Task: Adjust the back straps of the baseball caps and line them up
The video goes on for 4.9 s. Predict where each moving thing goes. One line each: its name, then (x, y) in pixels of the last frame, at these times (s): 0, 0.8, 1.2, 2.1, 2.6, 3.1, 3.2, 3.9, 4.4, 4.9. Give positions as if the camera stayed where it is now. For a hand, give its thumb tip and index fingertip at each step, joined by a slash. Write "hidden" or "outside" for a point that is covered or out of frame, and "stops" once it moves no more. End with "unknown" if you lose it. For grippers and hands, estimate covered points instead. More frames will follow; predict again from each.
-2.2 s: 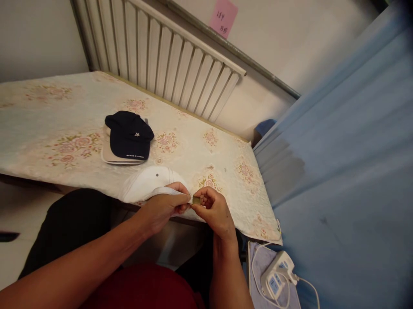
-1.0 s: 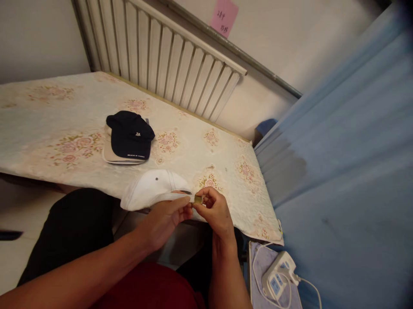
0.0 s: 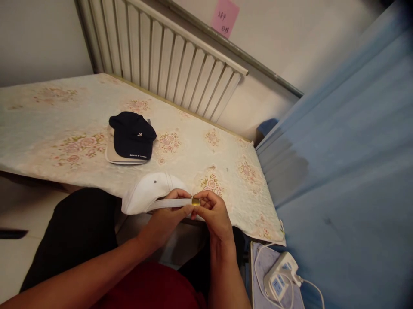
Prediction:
white baseball cap: (155, 191) (153, 191) (153, 190) (156, 180) (156, 180) (153, 182) stops
left hand: (193, 206)/(192, 202) (191, 209)/(190, 206) (190, 206)/(188, 203) (163, 184)/(173, 186) (161, 182)/(168, 184) (170, 203)/(173, 195) (171, 209)/(173, 196) (169, 199)/(169, 191) (169, 204)/(171, 196) (165, 200)/(164, 193)
right hand: (192, 207)/(195, 199) (196, 204)/(199, 201) (197, 202)/(196, 204) (187, 208)/(189, 206) (185, 209)/(181, 208) (183, 205)/(184, 206) (182, 204)/(184, 205) (190, 192)/(188, 195) (185, 200)/(185, 209) (188, 203)/(190, 213)

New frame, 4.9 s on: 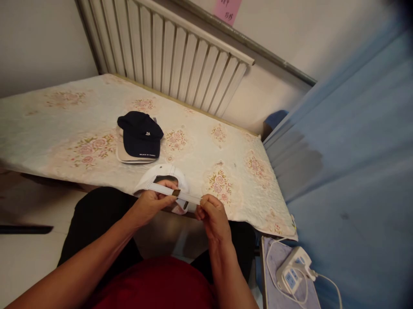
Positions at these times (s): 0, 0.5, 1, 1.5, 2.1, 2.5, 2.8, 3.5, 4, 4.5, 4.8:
white baseball cap: (163, 178) (163, 176) (163, 176) (161, 177) (161, 179) (160, 181) (159, 181) (162, 177) (172, 178) (194, 170) (193, 186)
left hand: (178, 197)/(176, 191) (173, 190)/(174, 184) (174, 193)/(173, 185) (175, 187)/(173, 186) (180, 194)/(177, 203) (179, 193)/(175, 202) (179, 195)/(175, 205) (181, 189)/(173, 200) (190, 197)/(193, 212) (194, 223)/(197, 225) (186, 215)/(186, 219)
right hand: (200, 200)/(203, 209) (189, 202)/(187, 211) (191, 202)/(194, 200) (181, 208)/(185, 199) (181, 209)/(184, 199) (181, 211)/(182, 202) (180, 211)/(180, 202) (166, 227)/(168, 216) (200, 188)/(190, 188) (206, 144)/(205, 146) (195, 173)/(201, 177)

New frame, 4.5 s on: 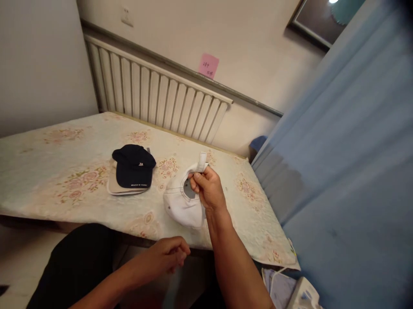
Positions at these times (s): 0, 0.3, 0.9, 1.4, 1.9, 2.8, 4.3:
white baseball cap: (184, 199) (184, 215) (192, 232) (194, 236) (193, 241) (191, 242) (187, 219)
left hand: (185, 256)/(189, 259) (178, 247)/(177, 253) (188, 215)/(196, 217) (191, 221)/(191, 221) (191, 228)/(195, 223) (192, 230)/(190, 227) (183, 197)/(195, 192)
right hand: (194, 174)/(193, 176) (186, 201)/(192, 205) (196, 227)/(200, 230) (201, 225)/(198, 222) (198, 226)/(202, 228) (199, 228)/(198, 224) (191, 235)/(190, 229)

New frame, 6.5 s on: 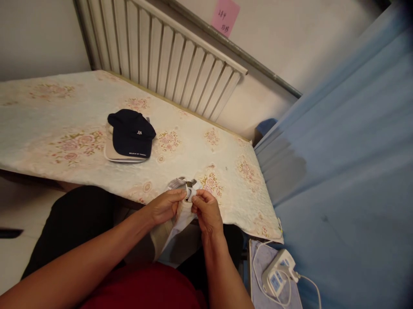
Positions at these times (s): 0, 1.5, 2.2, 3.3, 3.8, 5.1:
white baseball cap: (179, 212) (177, 216) (175, 216) (176, 218) (176, 216) (186, 179)
left hand: (189, 194)/(194, 198) (188, 199)/(191, 198) (185, 198)/(187, 198) (185, 196)/(185, 195) (186, 198)/(187, 195) (190, 182)/(190, 170)
right hand: (193, 198)/(195, 196) (190, 197)/(191, 196) (189, 197)/(189, 197) (187, 198)/(189, 200) (186, 198)/(188, 199) (170, 209)/(169, 198)

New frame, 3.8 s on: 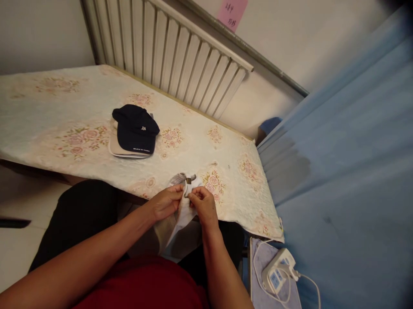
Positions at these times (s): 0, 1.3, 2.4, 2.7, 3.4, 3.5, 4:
white baseball cap: (180, 212) (191, 175) (196, 171) (200, 165) (197, 167) (195, 166) (190, 173)
left hand: (190, 194)/(190, 191) (195, 179)/(194, 167) (167, 160)/(176, 153) (176, 164)/(183, 156) (170, 162)/(183, 156) (165, 160)/(180, 155) (164, 159)/(178, 154)
right hand: (190, 194)/(192, 195) (174, 205)/(173, 193) (217, 181)/(218, 168) (223, 179)/(219, 168) (223, 180)/(216, 171) (225, 181)/(217, 171) (226, 182)/(214, 174)

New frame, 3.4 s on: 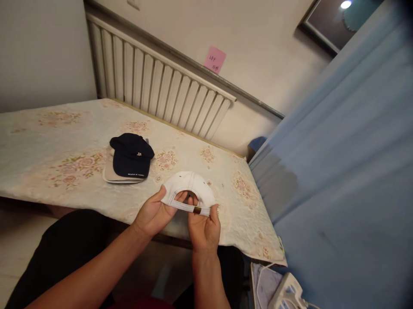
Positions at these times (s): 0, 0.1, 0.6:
white baseball cap: (190, 189) (188, 189) (184, 196)

